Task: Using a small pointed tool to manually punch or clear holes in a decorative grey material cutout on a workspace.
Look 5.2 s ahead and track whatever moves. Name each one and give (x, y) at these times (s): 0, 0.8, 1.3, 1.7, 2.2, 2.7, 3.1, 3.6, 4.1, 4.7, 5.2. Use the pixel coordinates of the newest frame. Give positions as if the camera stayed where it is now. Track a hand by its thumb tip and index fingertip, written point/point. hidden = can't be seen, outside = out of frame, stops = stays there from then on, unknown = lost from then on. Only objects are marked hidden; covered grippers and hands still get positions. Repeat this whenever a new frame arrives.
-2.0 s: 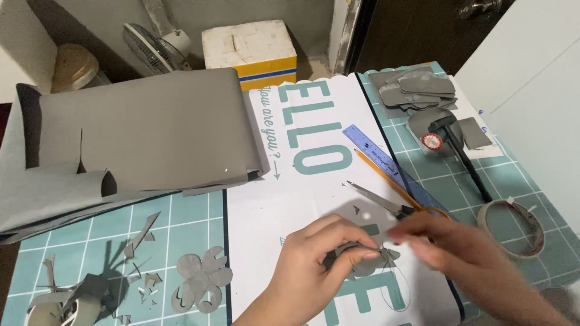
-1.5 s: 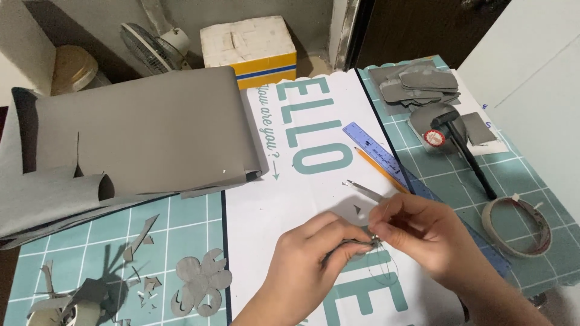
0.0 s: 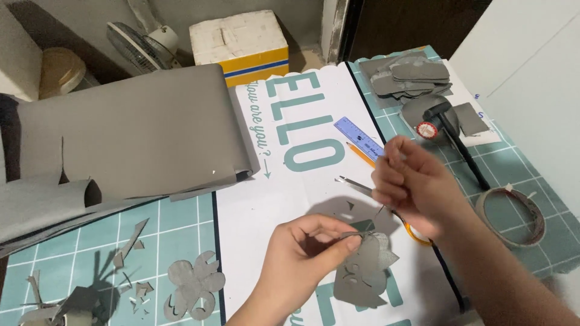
grey spiky face cutout: (362, 269) (367, 272) (358, 251) (356, 259) (349, 244) (339, 237) (335, 248) (319, 282) (318, 284) (337, 271) (343, 263)
sewing needle with thread: (391, 177) (432, 136) (384, 218) (367, 230) (363, 229) (377, 222) (381, 217) (336, 241) (336, 241) (352, 239) (361, 232)
left hand: (357, 240)/(356, 235) (356, 243)/(354, 235) (344, 228)/(347, 221) (346, 230)/(351, 222) (340, 239)/(347, 232) (334, 225)/(335, 218) (328, 219)/(335, 218) (327, 226)/(330, 239) (326, 226)/(336, 237) (343, 240)/(352, 216) (344, 239)/(352, 211)
right hand: (385, 164)/(399, 167) (431, 117)/(434, 124) (398, 235)/(398, 228) (380, 246)/(383, 253) (377, 239)/(382, 253) (390, 236)/(393, 243) (386, 228)/(386, 215) (353, 248)/(357, 249) (352, 253)/(355, 250) (369, 244)/(373, 246) (374, 237)/(371, 232)

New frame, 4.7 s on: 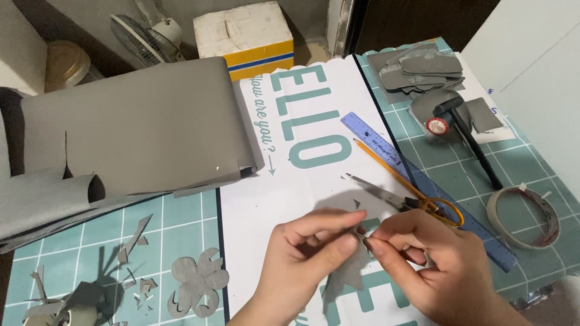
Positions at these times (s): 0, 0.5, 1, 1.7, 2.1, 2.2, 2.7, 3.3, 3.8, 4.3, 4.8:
grey spiky face cutout: (347, 272) (353, 263) (355, 266) (365, 275) (369, 282) (357, 267) (364, 228) (358, 235) (364, 252) (365, 266) (366, 267)
sewing needle with thread: (362, 237) (371, 231) (367, 230) (373, 229) (395, 240) (415, 226) (429, 238) (509, 245) (399, 227) (381, 233) (379, 230)
left hand: (353, 240)/(362, 215) (354, 239)/(363, 209) (360, 235)/(356, 210) (364, 236)/(357, 234) (366, 243)/(361, 240) (358, 235)/(353, 230) (368, 239)/(364, 231) (350, 226)/(348, 220) (348, 219)/(352, 216) (359, 230)/(363, 223) (361, 232)/(364, 225)
right hand: (378, 243)/(383, 246) (384, 236)/(381, 231) (379, 235)/(373, 221) (379, 234)/(386, 242) (400, 240)/(410, 251) (415, 235)/(429, 234) (462, 207)/(453, 218) (536, 227)/(518, 205) (442, 233)/(431, 226) (400, 247)/(403, 251) (397, 245)/(400, 250)

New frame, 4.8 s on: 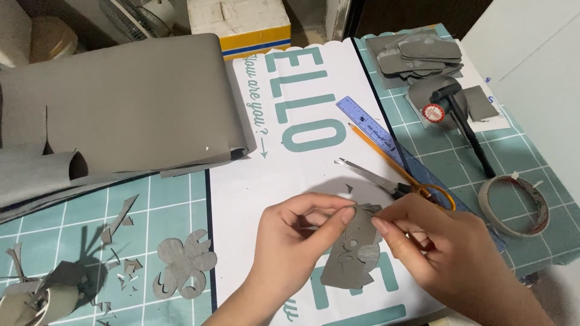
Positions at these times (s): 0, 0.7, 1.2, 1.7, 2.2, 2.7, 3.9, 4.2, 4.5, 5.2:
grey spiky face cutout: (353, 249) (355, 230) (354, 214) (369, 218) (367, 233) (380, 252) (371, 265) (370, 250) (368, 250) (367, 257)
sewing needle with thread: (368, 213) (369, 217) (368, 214) (369, 212) (374, 211) (380, 194) (458, 140) (402, 215) (382, 225) (379, 222)
left hand: (350, 214)/(353, 207) (357, 230)/(361, 218) (349, 221)/(348, 213) (347, 230)/(362, 219) (357, 227)/(362, 228) (366, 235)/(372, 239) (363, 236)/(367, 228) (356, 225)/(358, 216) (355, 223)/(360, 214) (358, 225)/(362, 218)
right hand: (386, 228)/(388, 233) (383, 229)/(388, 242) (387, 227)/(383, 234) (388, 217)/(390, 201) (380, 198)/(375, 205) (378, 200)/(381, 200) (462, 138)/(459, 143) (419, 225)/(419, 222) (399, 244)/(399, 248) (397, 239)/(395, 245)

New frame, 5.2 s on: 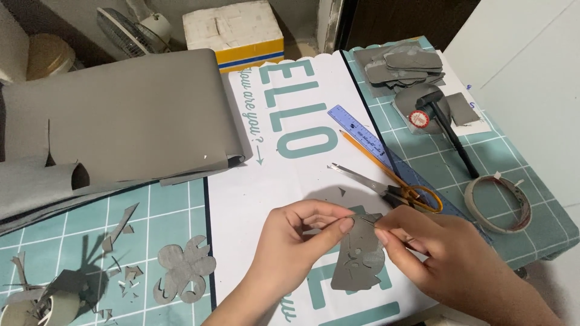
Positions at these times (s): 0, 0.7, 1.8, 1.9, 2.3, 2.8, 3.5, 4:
grey spiky face cutout: (358, 254) (352, 226) (306, 199) (307, 199) (305, 201) (344, 216) (340, 246) (303, 265)
sewing needle with thread: (370, 221) (359, 216) (340, 209) (340, 209) (341, 212) (352, 210) (385, 196) (332, 231)
left hand: (349, 224)/(353, 217) (350, 227)/(348, 223) (321, 224)/(333, 214) (322, 223)/(334, 216) (319, 225)/(333, 217) (339, 215)/(339, 211) (327, 205)/(333, 203) (329, 227)/(324, 226)
right hand: (387, 237)/(386, 243) (371, 227)/(369, 238) (347, 218)/(344, 210) (347, 219)/(343, 211) (345, 218)/(343, 214) (361, 225)/(366, 222) (396, 205)/(397, 204) (356, 243)/(350, 249)

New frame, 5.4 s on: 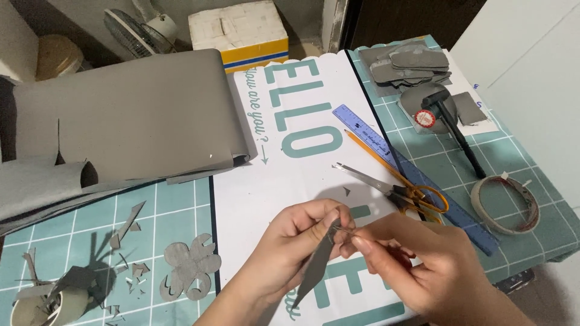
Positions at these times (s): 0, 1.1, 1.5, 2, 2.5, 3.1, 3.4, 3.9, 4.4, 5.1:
grey spiky face cutout: (316, 263) (313, 255) (313, 256) (336, 258) (344, 247) (351, 247) (350, 248) (355, 254) (349, 241) (352, 231)
sewing needle with thread: (346, 231) (353, 225) (351, 224) (358, 224) (363, 219) (360, 214) (360, 220) (366, 212) (461, 207) (443, 218)
left hand: (336, 216)/(348, 230) (336, 206)/(353, 208) (336, 204)/(356, 206) (348, 225)/(361, 208) (350, 225)/(354, 196) (348, 216)/(348, 188) (353, 220)/(352, 198) (353, 222)/(350, 191) (348, 217)/(346, 189) (340, 205)/(341, 189)
right hand: (368, 243)/(363, 244) (375, 238)/(366, 238) (370, 236)/(364, 238) (375, 235)/(369, 234) (380, 227)/(378, 229) (384, 216)/(373, 199) (373, 226)/(370, 216) (378, 216)/(378, 218) (440, 222)/(449, 219) (471, 213)/(467, 204)

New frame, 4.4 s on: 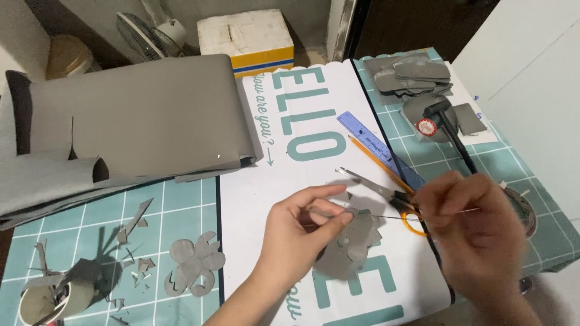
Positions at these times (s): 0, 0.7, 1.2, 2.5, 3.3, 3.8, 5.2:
grey spiky face cutout: (350, 243) (353, 233) (354, 244) (353, 228) (363, 218) (366, 227) (367, 261)
sewing needle with thread: (458, 212) (441, 222) (372, 216) (367, 219) (361, 207) (386, 197) (394, 230)
left hand: (349, 219)/(348, 192) (342, 208)/(343, 192) (347, 214)/(351, 203) (349, 221)/(348, 215) (347, 229)/(358, 221) (359, 231)/(361, 228) (359, 230)/(362, 224)
right hand: (438, 226)/(446, 223) (467, 218)/(463, 210) (388, 236)/(391, 230) (381, 233)/(382, 239) (379, 221)/(387, 200) (396, 183)/(389, 187) (410, 236)/(409, 227)

